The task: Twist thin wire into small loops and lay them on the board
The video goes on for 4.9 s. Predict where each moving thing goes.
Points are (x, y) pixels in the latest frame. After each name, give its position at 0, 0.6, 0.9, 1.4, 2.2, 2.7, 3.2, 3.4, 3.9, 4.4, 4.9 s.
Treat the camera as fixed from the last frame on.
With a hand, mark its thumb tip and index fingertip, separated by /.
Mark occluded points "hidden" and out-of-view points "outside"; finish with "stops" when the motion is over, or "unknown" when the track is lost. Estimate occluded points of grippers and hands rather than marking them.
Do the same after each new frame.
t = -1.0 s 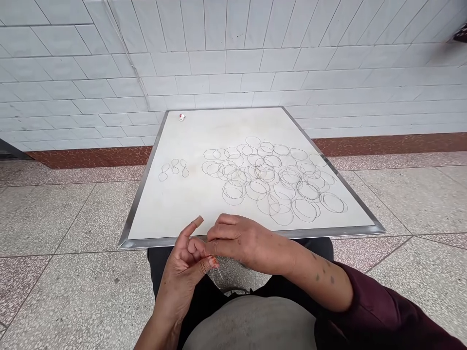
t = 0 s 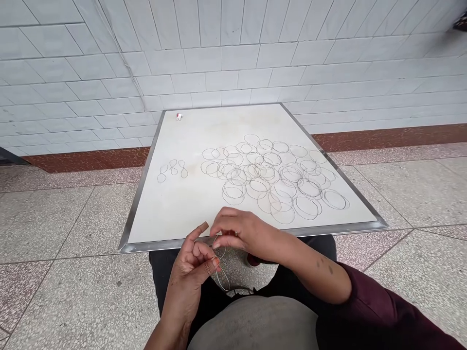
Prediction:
thin wire twisted into a figure-eight: (218, 266) (219, 267) (204, 253) (206, 248) (200, 225) (210, 234) (214, 234) (214, 234) (215, 240) (217, 246) (217, 247)
left hand: (218, 256)/(206, 226) (214, 252)/(205, 227) (202, 244)/(188, 224) (204, 244)/(191, 226) (203, 225)/(187, 216) (208, 235)/(189, 215) (212, 238)/(194, 214) (211, 238)/(195, 215) (216, 245)/(206, 221) (217, 245)/(212, 226) (218, 247)/(215, 230)
right hand: (214, 246)/(212, 240) (213, 236)/(204, 231) (208, 265)/(210, 254) (216, 250)/(212, 254) (208, 237)/(210, 242) (214, 238)/(211, 235) (215, 234)/(213, 236) (215, 232)/(213, 236) (213, 239)/(210, 242) (213, 242)/(216, 244) (214, 242)/(217, 245)

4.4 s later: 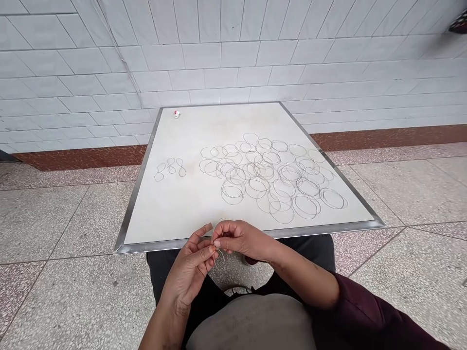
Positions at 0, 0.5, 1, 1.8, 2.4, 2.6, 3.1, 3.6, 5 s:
thin wire twisted into a figure-eight: (217, 247) (217, 248) (220, 257) (220, 259) (217, 251) (215, 252) (210, 251) (186, 231) (162, 192)
left hand: (217, 246)/(211, 227) (218, 248)/(214, 230) (220, 256)/(219, 241) (220, 258)/(219, 239) (214, 251)/(207, 233) (213, 251)/(204, 234) (208, 248)/(200, 233) (183, 224)/(176, 217) (161, 198)/(154, 191)
right hand: (213, 243)/(215, 245) (213, 243)/(217, 246) (217, 250)/(218, 252) (218, 253)/(220, 256) (215, 242)/(218, 244) (214, 240)/(215, 245) (211, 239)/(212, 243) (200, 230)/(195, 226) (202, 232)/(199, 233)

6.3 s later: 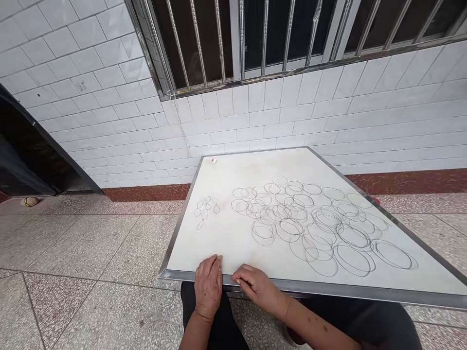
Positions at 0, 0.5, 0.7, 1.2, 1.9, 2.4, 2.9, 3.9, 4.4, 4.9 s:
thin coiled wire ring: (263, 229) (263, 229) (263, 229) (265, 229) (281, 238) (294, 258) (295, 242) (277, 257) (251, 241) (242, 235)
left hand: (218, 268)/(222, 258) (217, 270)/(222, 258) (217, 271)/(222, 259) (219, 268)/(224, 254) (223, 266)/(226, 256) (263, 255)/(264, 245) (284, 266)/(287, 252) (265, 258)/(270, 257) (243, 241)/(246, 239) (237, 234)/(240, 231)
right hand: (238, 280)/(232, 284) (242, 285)/(234, 288) (245, 286)/(238, 288) (271, 243)/(265, 243) (286, 237)/(286, 238) (291, 241)/(290, 244) (296, 222)/(294, 225) (291, 260)/(291, 262) (296, 266)/(291, 266) outside/(352, 343)

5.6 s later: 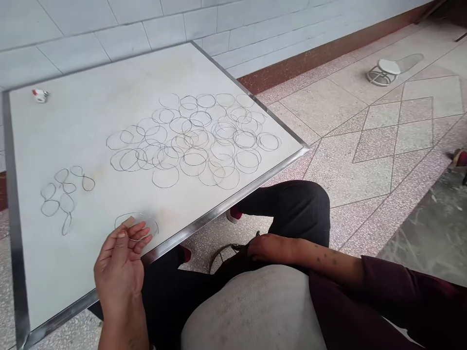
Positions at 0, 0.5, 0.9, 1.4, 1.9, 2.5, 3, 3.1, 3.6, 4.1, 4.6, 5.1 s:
thin coiled wire ring: (136, 227) (151, 237) (194, 241) (198, 254) (197, 267) (194, 246) (191, 245) (190, 246) (191, 244) (192, 250) (195, 258) (193, 263)
left hand: (128, 228)/(131, 224) (139, 241)/(142, 235) (182, 239)/(185, 229) (179, 261)/(189, 247) (153, 274)/(174, 257) (204, 274)/(199, 256) (192, 275)/(188, 260) (190, 276)/(186, 261) (182, 275)/(174, 261) (174, 278)/(174, 271) (174, 276)/(174, 272) (173, 279)/(176, 276)
right hand: (254, 258)/(250, 260) (248, 269)/(242, 276) (235, 231)/(224, 228) (213, 245)/(205, 248) (211, 249)/(208, 253) (215, 235)/(212, 241) (211, 238)/(204, 247) (210, 240)/(203, 249) (204, 242)/(198, 251) (203, 244)/(188, 258) (207, 240)/(186, 229) (202, 249)/(181, 237)

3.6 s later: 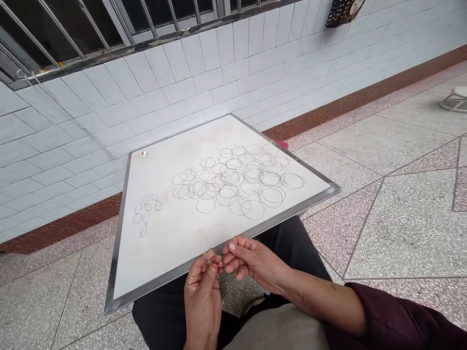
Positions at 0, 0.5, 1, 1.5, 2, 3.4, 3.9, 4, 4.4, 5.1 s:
thin coiled wire ring: (221, 245) (221, 249) (223, 256) (221, 259) (220, 261) (214, 262) stops
left hand: (213, 263)/(209, 256) (209, 263)/(209, 262) (209, 263)/(209, 263) (208, 264)/(210, 265) (206, 267)/(205, 263) (206, 266)/(197, 249) (207, 268)/(199, 250) (209, 269)/(201, 251) (214, 269)/(204, 250) (212, 265)/(200, 249)
right hand: (229, 243)/(225, 253) (229, 244)/(219, 257) (231, 242)/(219, 238) (228, 249)/(215, 242) (230, 250)/(215, 245) (226, 258)/(217, 252) (225, 251)/(212, 247) (225, 255)/(212, 252) (224, 260)/(218, 253) (221, 258)/(209, 249)

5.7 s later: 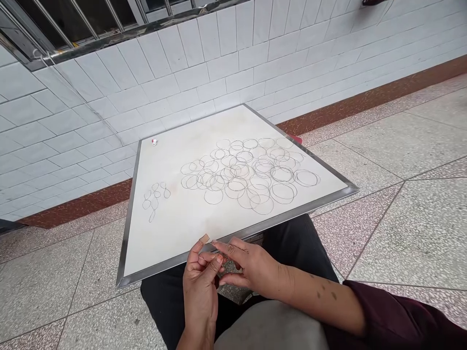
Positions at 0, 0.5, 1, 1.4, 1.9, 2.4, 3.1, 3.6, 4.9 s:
left hand: (219, 255)/(205, 237) (219, 252)/(207, 238) (218, 249)/(206, 237) (218, 249)/(207, 237) (216, 248)/(205, 236) (216, 250)/(205, 235) (219, 252)/(208, 236) (222, 251)/(213, 236) (222, 255)/(216, 239)
right hand: (220, 284)/(211, 245) (222, 274)/(214, 244) (221, 267)/(216, 246) (221, 265)/(216, 245) (221, 264)/(219, 251) (221, 266)/(220, 250) (222, 267)/(219, 255) (225, 264)/(223, 255) (226, 266)/(219, 260)

